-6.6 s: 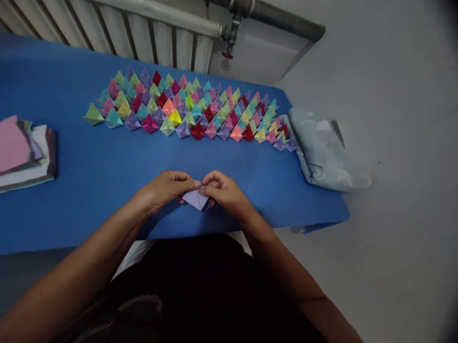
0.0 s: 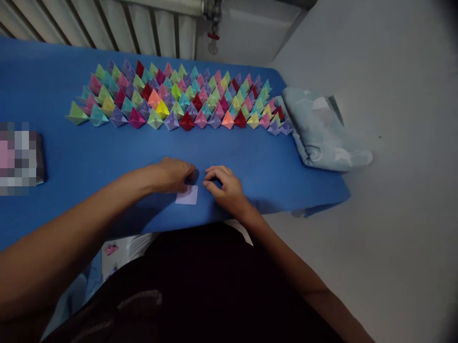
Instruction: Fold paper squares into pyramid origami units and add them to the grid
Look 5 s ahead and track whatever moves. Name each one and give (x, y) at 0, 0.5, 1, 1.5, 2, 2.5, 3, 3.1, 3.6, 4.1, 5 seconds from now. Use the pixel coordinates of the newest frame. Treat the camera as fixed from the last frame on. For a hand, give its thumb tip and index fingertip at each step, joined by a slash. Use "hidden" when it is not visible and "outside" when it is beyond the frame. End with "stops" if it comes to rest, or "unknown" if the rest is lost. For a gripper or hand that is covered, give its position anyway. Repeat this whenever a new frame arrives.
lavender folded origami paper: (188, 194) (192, 177) (191, 181) (191, 191) (192, 194) (194, 191) (194, 190) (194, 189) (194, 185) stops
left hand: (185, 187)/(190, 183) (188, 179)/(178, 180) (182, 177)/(185, 181) (184, 194)/(190, 192) (186, 195)/(189, 197) (187, 195)/(190, 196) (187, 195)/(195, 192) (188, 194)/(195, 193) (192, 187)/(193, 190) (194, 183)/(191, 188) (181, 194)/(194, 190)
right hand: (204, 181)/(204, 183) (196, 182)/(198, 178) (197, 180)/(192, 184) (200, 192)/(192, 189) (202, 196)/(189, 192) (205, 195)/(197, 192) (202, 194)/(197, 193) (202, 194)/(197, 193) (199, 187)/(200, 191) (197, 184)/(201, 190) (197, 185)/(204, 189)

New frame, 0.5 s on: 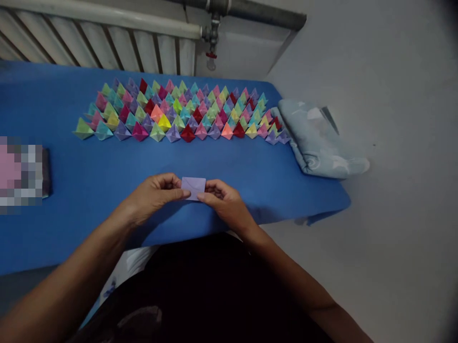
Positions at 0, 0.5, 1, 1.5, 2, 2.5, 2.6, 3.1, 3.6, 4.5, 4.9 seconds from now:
lavender folded origami paper: (193, 189) (192, 193) (192, 202) (194, 205) (195, 202) (195, 201) (196, 200) (196, 196) (195, 196) stops
left hand: (190, 190)/(180, 192) (184, 189)/(187, 192) (186, 205)/(191, 203) (188, 206)/(191, 208) (189, 206)/(192, 207) (189, 206)/(197, 203) (190, 205)/(196, 204) (193, 198)/(194, 201) (195, 194)/(192, 198) (183, 205)/(196, 201) (171, 211)/(188, 202)
right hand: (198, 193)/(199, 190) (198, 191)/(193, 195) (201, 203)/(193, 199) (204, 206)/(190, 203) (206, 206)/(198, 203) (204, 205)/(198, 204) (203, 204)/(199, 203) (200, 197)/(201, 201) (199, 194)/(202, 200) (198, 195)/(205, 199) (200, 195)/(206, 197)

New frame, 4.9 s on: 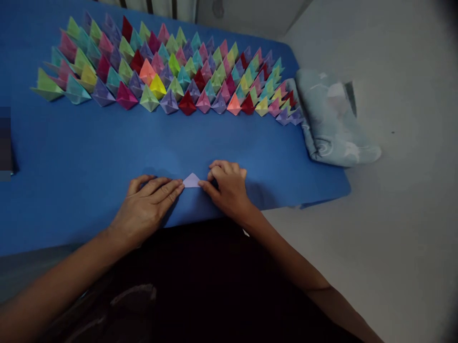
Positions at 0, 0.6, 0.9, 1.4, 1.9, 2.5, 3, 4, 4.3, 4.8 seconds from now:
lavender folded origami paper: (192, 181) (193, 180) (197, 183) (198, 181) (190, 143) (185, 124) (181, 112) (190, 117) (188, 119) (186, 125)
left hand: (169, 196)/(188, 186) (189, 196)/(199, 189) (194, 187)/(195, 184) (194, 180)/(196, 181) (187, 147)/(186, 153) (185, 120)/(184, 118) (182, 112)/(178, 111) (191, 122)/(183, 136) (190, 124)/(181, 137) (191, 127)/(185, 140)
right hand: (200, 178)/(207, 181) (202, 178)/(208, 183) (209, 182)/(212, 181) (214, 178)/(215, 176) (208, 144)/(209, 144) (191, 121)/(183, 118) (192, 117)/(184, 116) (191, 103)/(194, 118) (189, 108)/(191, 121) (185, 111)/(188, 124)

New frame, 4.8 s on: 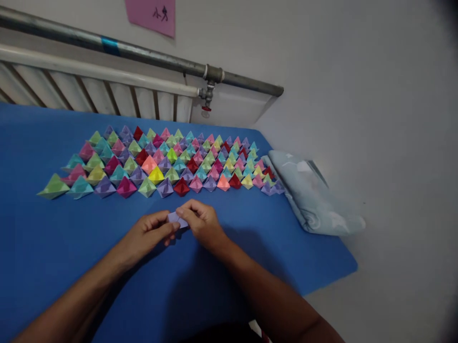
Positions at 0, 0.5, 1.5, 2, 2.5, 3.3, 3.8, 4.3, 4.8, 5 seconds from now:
lavender folded origami paper: (177, 220) (175, 222) (178, 283) (180, 281) stops
left hand: (183, 224)/(176, 234) (179, 221)/(170, 236) (164, 291)/(175, 289) (172, 298)/(180, 282) (174, 292)/(178, 283) (177, 274)/(172, 276) (176, 272)/(169, 280) (174, 272)/(175, 269) (163, 300)/(179, 280) (161, 299)/(177, 280)
right hand: (178, 209)/(180, 218) (175, 212)/(181, 221) (179, 273)/(171, 273) (186, 288)/(179, 283) (185, 282)/(182, 280) (184, 270)/(187, 276) (183, 267)/(189, 277) (183, 269)/(190, 277) (188, 269)/(192, 271) (190, 269)/(191, 271)

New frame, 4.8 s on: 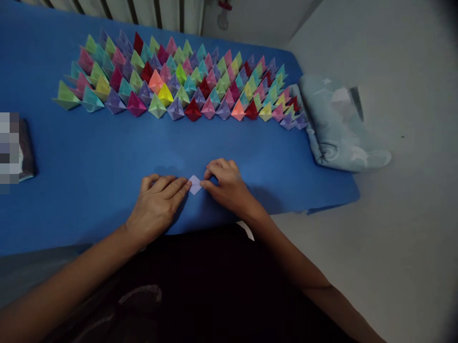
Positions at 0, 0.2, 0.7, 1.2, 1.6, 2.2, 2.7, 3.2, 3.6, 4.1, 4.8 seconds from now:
lavender folded origami paper: (195, 185) (195, 183) (192, 185) (195, 185) (189, 189) (196, 176) (202, 181) (201, 190) stops
left hand: (182, 192)/(194, 184) (180, 191)/(193, 184) (175, 195)/(189, 187) (190, 182)/(194, 180) (187, 184)/(192, 184) (194, 178)/(186, 173) (199, 185)/(198, 187) (196, 194)/(199, 191) (196, 187)/(195, 190) (196, 183)/(199, 183) (191, 197)/(205, 189)
right hand: (202, 179)/(205, 180) (204, 180)/(204, 181) (197, 179)/(201, 179) (195, 180)/(200, 179) (212, 174)/(214, 174) (195, 181)/(196, 181) (205, 184)/(200, 181) (207, 193)/(204, 192) (206, 185)/(206, 190) (207, 182)/(210, 189) (211, 185)/(211, 187)

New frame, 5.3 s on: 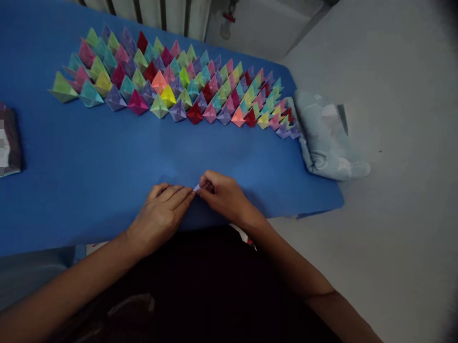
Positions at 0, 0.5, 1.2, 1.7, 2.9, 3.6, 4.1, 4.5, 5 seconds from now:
lavender folded origami paper: (197, 189) (197, 189) (201, 193) (201, 193) (202, 135) (195, 136) (192, 141) (192, 142) (190, 134)
left hand: (182, 202)/(198, 194) (181, 202)/(195, 194) (190, 191)/(194, 186) (199, 187)/(199, 192) (197, 131)/(200, 126) (189, 128)/(196, 127) (192, 131)/(193, 132) (190, 133)/(191, 129) (188, 125)/(190, 125)
right hand: (198, 188)/(201, 190) (203, 188)/(206, 191) (209, 189)/(204, 190) (204, 189)/(202, 196) (212, 138)/(210, 141) (200, 132)/(196, 134) (194, 134)/(192, 138) (195, 135)/(191, 138) (196, 122)/(196, 127)

